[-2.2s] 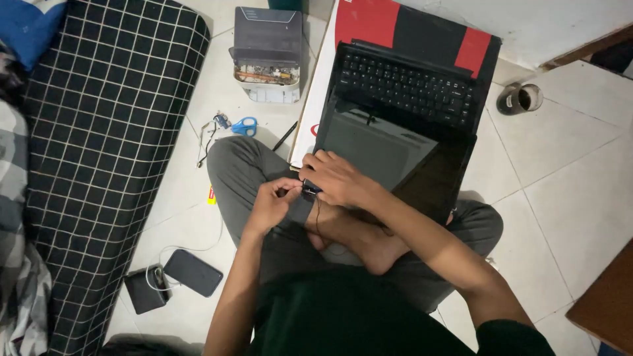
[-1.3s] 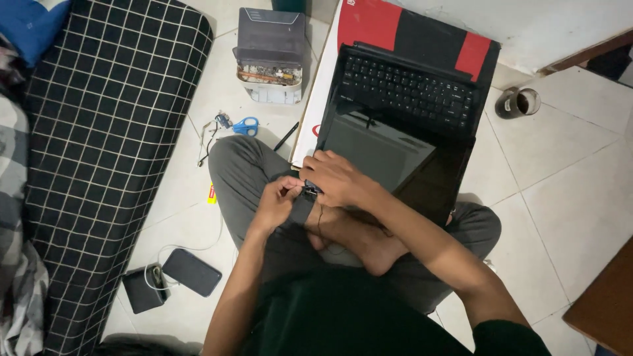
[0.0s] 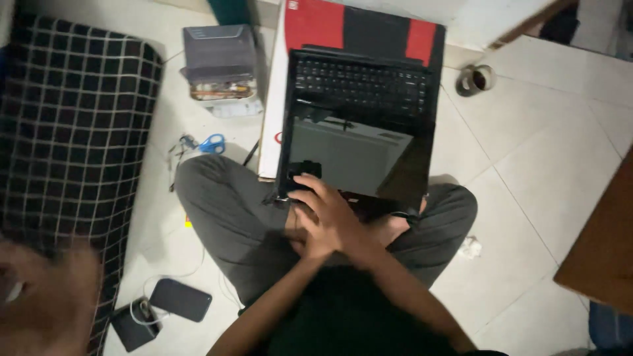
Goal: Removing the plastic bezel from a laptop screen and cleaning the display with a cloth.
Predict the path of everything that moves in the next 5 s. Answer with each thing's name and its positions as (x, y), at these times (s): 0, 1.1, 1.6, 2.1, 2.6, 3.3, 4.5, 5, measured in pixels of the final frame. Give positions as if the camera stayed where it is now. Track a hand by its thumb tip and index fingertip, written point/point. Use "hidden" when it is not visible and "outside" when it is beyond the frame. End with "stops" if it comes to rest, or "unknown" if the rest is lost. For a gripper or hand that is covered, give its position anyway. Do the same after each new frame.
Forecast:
left hand: (334, 216)/(334, 222) (349, 211)/(346, 210) (370, 215)/(366, 214) (365, 205)/(369, 216) (368, 208)/(372, 217) (389, 121)/(388, 109) (350, 107)/(347, 110) (343, 114)/(340, 109)
right hand: (297, 209)/(288, 195) (410, 224)/(409, 218) (412, 221)/(415, 217) (402, 216)/(413, 217) stops

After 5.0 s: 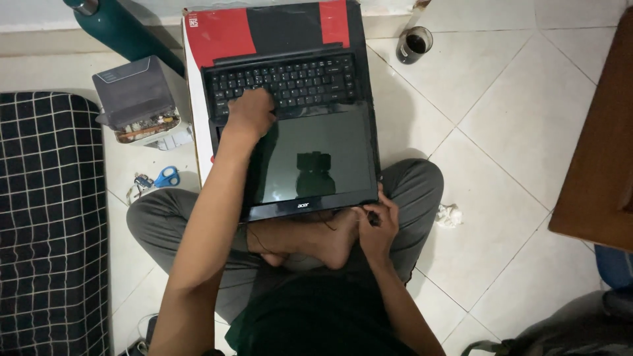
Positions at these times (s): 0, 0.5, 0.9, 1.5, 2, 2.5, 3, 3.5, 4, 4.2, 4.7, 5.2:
left hand: (272, 118)/(269, 113) (274, 117)/(260, 110) (312, 104)/(288, 95) (326, 98)/(303, 95) (322, 98)/(315, 100) (375, 104)/(345, 88) (369, 106)/(358, 97) (369, 104)/(362, 100) (367, 104)/(364, 100) (374, 113)/(370, 106) (374, 140)/(376, 125) (375, 146)/(376, 128)

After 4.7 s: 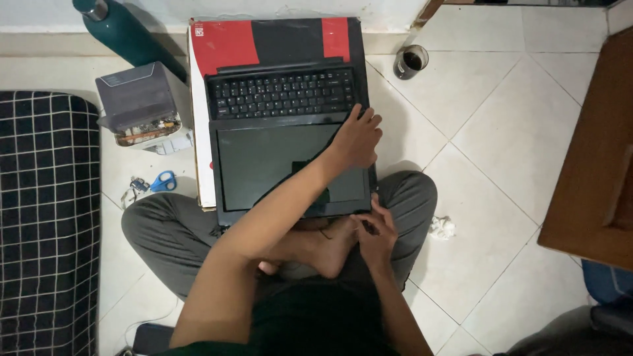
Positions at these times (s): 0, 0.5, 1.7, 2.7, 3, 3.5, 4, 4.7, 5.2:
left hand: (371, 150)/(372, 136) (371, 156)/(373, 139) (369, 144)/(376, 131) (369, 144)/(380, 130) (348, 162)/(356, 154) (259, 233)/(261, 225) (259, 235)/(264, 228) (289, 219)/(297, 227) (293, 222)/(307, 225)
right hand: (354, 214)/(357, 217) (355, 215)/(358, 218) (365, 159)/(368, 155) (366, 147)/(368, 154) (371, 196)/(376, 192) (311, 229)/(301, 224) (329, 224)/(312, 224) (348, 215)/(345, 212) (362, 196)/(356, 209)

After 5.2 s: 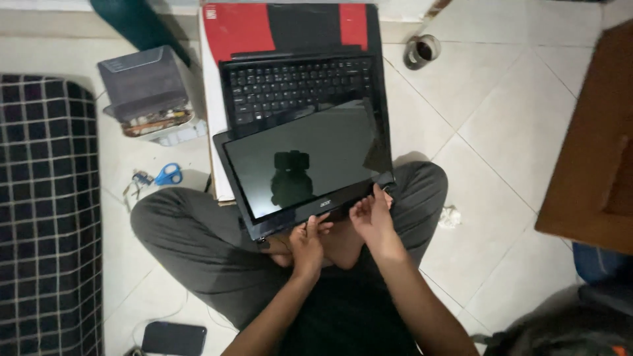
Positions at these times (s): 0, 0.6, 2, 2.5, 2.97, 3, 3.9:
black plastic screen bezel: (324, 204) (327, 204) (336, 205) (336, 205) (338, 205) (338, 205) (321, 211)
left hand: (312, 214)/(326, 217) (312, 214)/(322, 220) (330, 224)/(332, 241) (336, 217)/(334, 220) (333, 226)/(330, 232) (333, 225)/(331, 232) (334, 217)/(338, 220)
right hand: (375, 187)/(369, 200) (384, 183)/(374, 196) (383, 186)/(380, 197) (381, 199)/(386, 198) (379, 194)/(394, 168) (380, 193)/(393, 169) (373, 207)/(384, 196)

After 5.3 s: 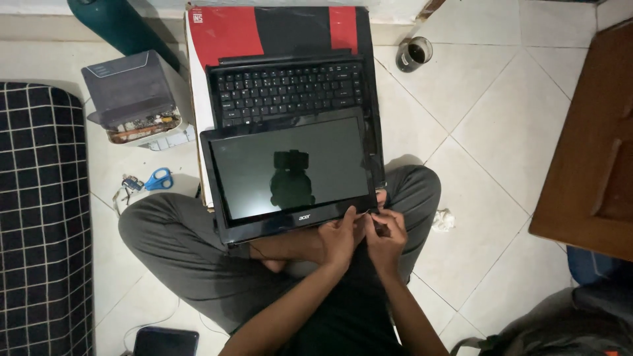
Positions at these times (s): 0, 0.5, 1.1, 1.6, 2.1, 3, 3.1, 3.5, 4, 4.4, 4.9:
black plastic screen bezel: (304, 217) (304, 218) (305, 217) (305, 218) (305, 218) (309, 215) (309, 216) (298, 235) (273, 228) (257, 225) (251, 229)
left hand: (355, 208)/(355, 225) (355, 207)/(356, 224) (355, 211)/(356, 226) (356, 208)/(359, 223) (353, 212)/(356, 227) (361, 217)/(365, 237) (366, 213)/(371, 234) (368, 236)/(366, 248) (342, 239)/(332, 274) (303, 224)/(300, 196) (188, 203)/(201, 184)
right hand: (367, 215)/(372, 216) (368, 216)/(373, 215) (368, 216)/(373, 216) (367, 217)/(373, 216) (366, 218)/(373, 217) (369, 224)/(372, 224) (365, 226)/(372, 222) (408, 215)/(397, 206) (384, 201)/(387, 184) (375, 205)/(374, 183) (481, 222)/(412, 191)

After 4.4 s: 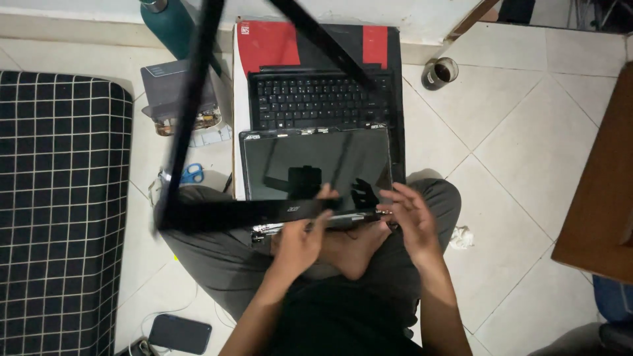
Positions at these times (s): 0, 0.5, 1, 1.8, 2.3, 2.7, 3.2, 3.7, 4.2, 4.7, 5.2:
black plastic screen bezel: (287, 210) (281, 212) (291, 218) (305, 222) (307, 223) stops
left hand: (329, 213)/(328, 186) (228, 183)/(242, 165) (239, 187)/(218, 181) (252, 196)/(209, 184) (255, 197)/(211, 186) (259, 200)/(217, 188) (283, 204)/(265, 207) (288, 210)/(265, 214) (291, 213)/(260, 213) (291, 213)/(259, 208) (290, 212)/(257, 208)
right hand: (396, 206)/(396, 185) (502, 224)/(435, 192) (433, 212)/(443, 188) (441, 206)/(444, 184) (441, 206)/(446, 184) (443, 204)/(448, 183) (439, 206)/(443, 184) (449, 208)/(456, 186) stops

